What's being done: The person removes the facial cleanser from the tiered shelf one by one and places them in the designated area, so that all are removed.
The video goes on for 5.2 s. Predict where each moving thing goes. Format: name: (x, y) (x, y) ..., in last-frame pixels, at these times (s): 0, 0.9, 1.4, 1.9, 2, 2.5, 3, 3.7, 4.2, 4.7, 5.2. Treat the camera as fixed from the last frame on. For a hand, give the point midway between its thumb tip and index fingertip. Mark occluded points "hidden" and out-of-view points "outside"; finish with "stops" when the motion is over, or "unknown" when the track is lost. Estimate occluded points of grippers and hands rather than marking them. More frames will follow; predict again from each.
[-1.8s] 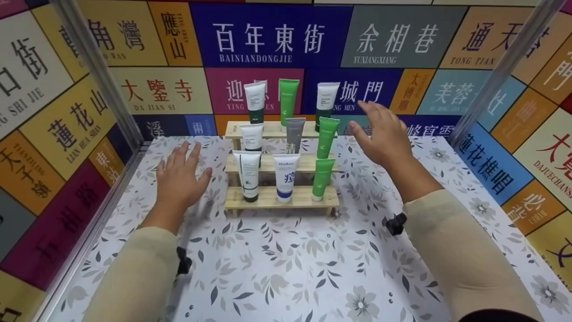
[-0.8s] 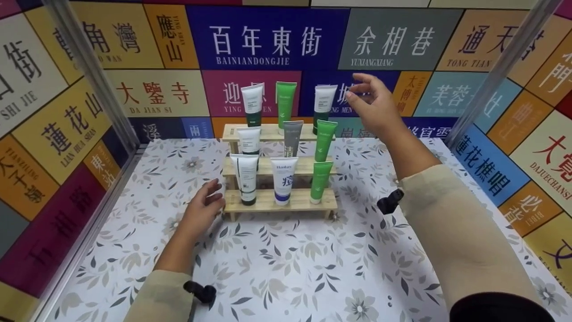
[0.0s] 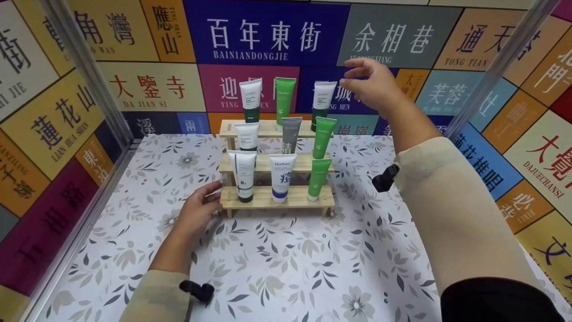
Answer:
white tube with dark green base: (322, 103) (323, 103) (352, 111) (359, 131) (360, 135) (356, 153) (352, 167) (348, 175) stops
right hand: (348, 69) (340, 86) (368, 90) (376, 112) (377, 116) (372, 132) (366, 144) (358, 153) (358, 157) (362, 158) (363, 142)

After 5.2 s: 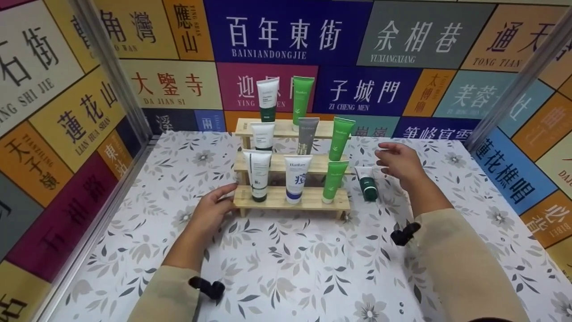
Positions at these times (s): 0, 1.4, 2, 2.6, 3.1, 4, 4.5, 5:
bright green tube: (301, 99) (301, 99) (301, 99) (301, 99) (301, 99) (331, 100) (358, 102) (382, 125)
right hand: (382, 144) (355, 88) (338, 80) (320, 73) (317, 80) (348, 78) (377, 82) (398, 101)

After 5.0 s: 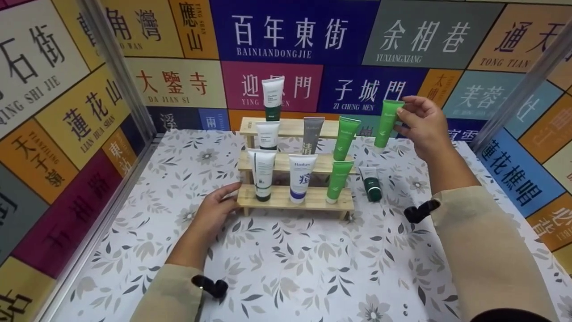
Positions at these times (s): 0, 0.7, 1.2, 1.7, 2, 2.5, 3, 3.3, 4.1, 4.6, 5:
bright green tube: (387, 125) (399, 156) (397, 171) (392, 176) (390, 179) stops
right hand: (404, 102) (415, 132) (410, 145) (403, 152) (400, 156) (400, 159) (403, 161) (405, 160) (399, 143) (396, 136) (392, 126)

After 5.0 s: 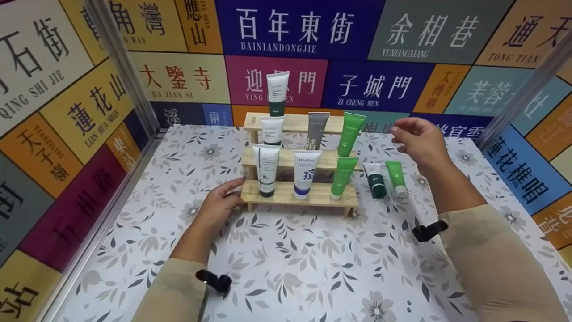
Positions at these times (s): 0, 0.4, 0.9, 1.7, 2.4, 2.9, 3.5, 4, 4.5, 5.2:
white tube with dark green base: (277, 94) (277, 94) (277, 94) (277, 94) (279, 94) (291, 89) (354, 80) (403, 99) (424, 125) (428, 159)
right hand: (397, 122) (388, 104) (358, 74) (305, 61) (291, 76) (308, 66) (375, 56) (427, 73) (448, 101) (446, 135)

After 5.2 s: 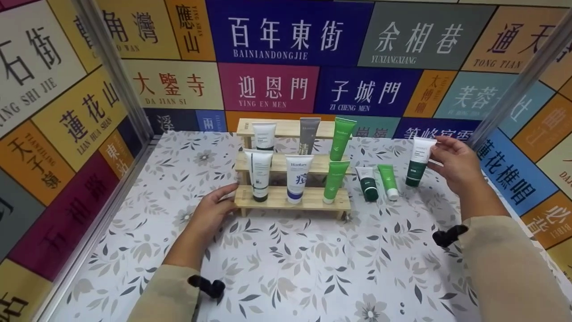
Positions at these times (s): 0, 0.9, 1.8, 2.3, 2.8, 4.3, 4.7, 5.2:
white tube with dark green base: (418, 162) (414, 178) (410, 181) stops
right hand: (435, 138) (426, 153) (421, 161) (426, 164) (426, 155) (374, 138) (362, 133) (358, 127)

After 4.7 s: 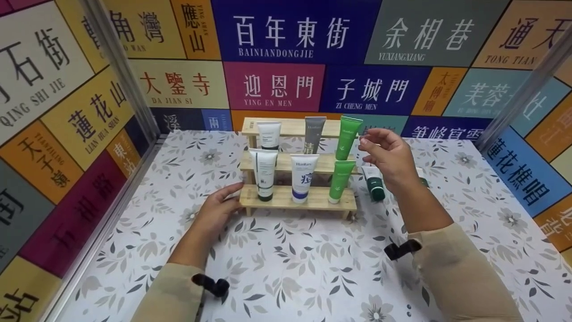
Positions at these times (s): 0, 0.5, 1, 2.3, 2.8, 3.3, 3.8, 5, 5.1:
bright green tube: (347, 139) (347, 139) (346, 139) (395, 152) (425, 162) (444, 173) (458, 179) (441, 183) (440, 184)
right hand: (368, 132) (364, 126) (360, 124) (413, 136) (444, 147) (463, 156) (472, 158) (450, 164) (449, 165)

